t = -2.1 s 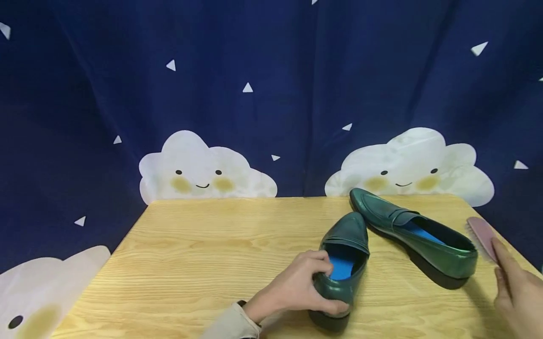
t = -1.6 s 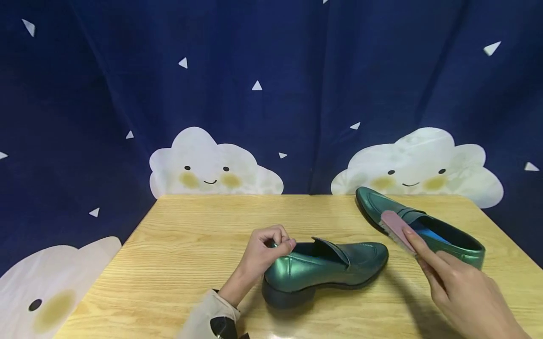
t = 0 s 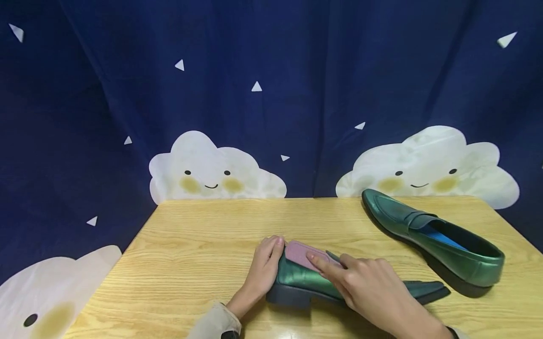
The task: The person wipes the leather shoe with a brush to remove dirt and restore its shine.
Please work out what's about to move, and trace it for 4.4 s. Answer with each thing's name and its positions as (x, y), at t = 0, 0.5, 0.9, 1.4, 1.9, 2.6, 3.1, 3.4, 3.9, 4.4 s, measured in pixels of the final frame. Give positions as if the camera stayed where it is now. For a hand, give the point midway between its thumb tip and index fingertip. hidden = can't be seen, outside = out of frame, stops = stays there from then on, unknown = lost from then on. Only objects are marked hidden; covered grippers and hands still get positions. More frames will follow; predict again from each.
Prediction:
green leather loafer: (335, 282) (343, 279) (346, 284) (348, 284) (347, 282) (347, 282) (347, 284) (342, 285) stops
pink shoe brush: (312, 259) (308, 267) (298, 293) (295, 296) (304, 291) (305, 295) (309, 301) (330, 267) (337, 266) (345, 264)
right hand: (318, 269) (316, 284) (308, 302) (307, 301) (310, 300) (313, 309) (315, 312) (336, 284) (345, 285) (352, 280)

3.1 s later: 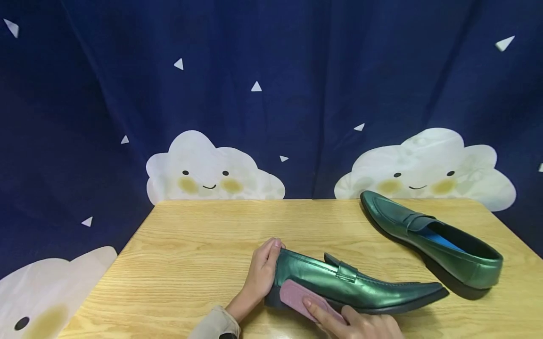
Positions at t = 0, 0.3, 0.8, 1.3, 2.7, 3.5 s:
pink shoe brush: (308, 303) (329, 269) (336, 268) (345, 266) (339, 293) (358, 278)
right hand: (314, 315) (336, 286) (344, 287) (352, 282) (354, 305) (367, 300)

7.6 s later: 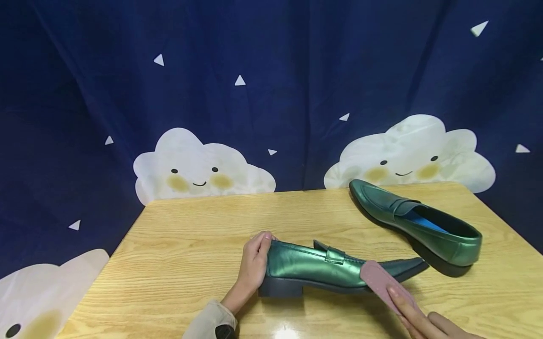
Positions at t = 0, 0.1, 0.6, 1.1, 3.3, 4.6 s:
pink shoe brush: hidden (388, 286) (392, 284) hidden (394, 285) (424, 271)

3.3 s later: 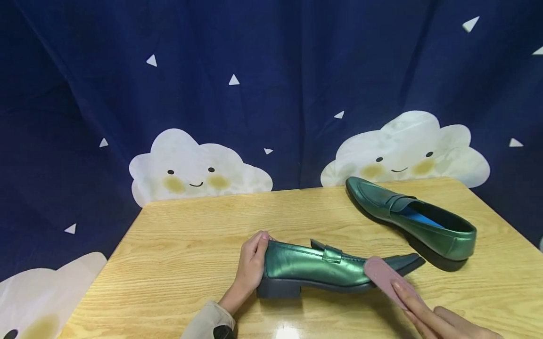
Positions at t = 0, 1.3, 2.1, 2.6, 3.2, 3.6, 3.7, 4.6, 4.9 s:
pink shoe brush: (390, 282) (419, 266) (419, 266) (421, 265) (413, 269) (419, 266) (409, 271) (422, 264) (410, 271)
right hand: (400, 309) (425, 286) (429, 283) (427, 282) (425, 289) (428, 285) (421, 289) (432, 284) (423, 291)

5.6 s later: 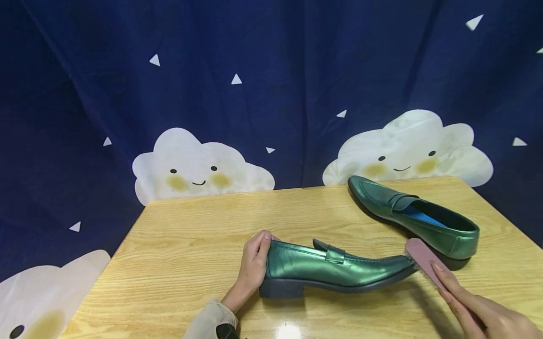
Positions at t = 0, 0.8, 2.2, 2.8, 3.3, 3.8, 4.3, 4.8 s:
green leather loafer: (335, 269) (335, 268) (329, 265) (326, 266) (328, 281) stops
pink shoe brush: (428, 263) (409, 272) (395, 277) (393, 280) (391, 286) (397, 278) (395, 276) (388, 282)
left hand: (276, 239) (276, 239) (265, 236) (262, 235) (273, 237) (297, 264) (291, 276) (290, 278)
right hand: (439, 277) (425, 291) (409, 293) (404, 295) (402, 300) (406, 296) (403, 293) (397, 299)

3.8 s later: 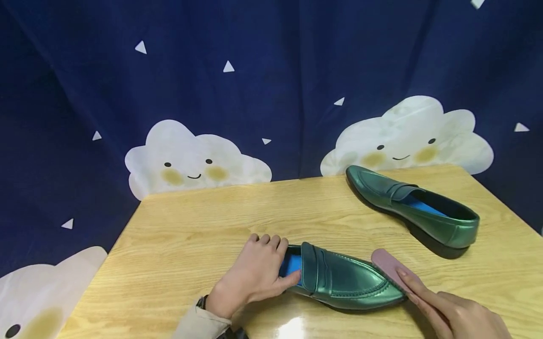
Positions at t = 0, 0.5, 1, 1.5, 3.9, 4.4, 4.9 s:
pink shoe brush: (395, 270) (393, 268) (386, 274) (380, 278) (385, 272) (364, 285) (354, 293)
left hand: (295, 258) (289, 270) stops
right hand: (404, 288) (402, 285) (395, 291) (384, 294) (392, 284) (368, 303) (360, 308)

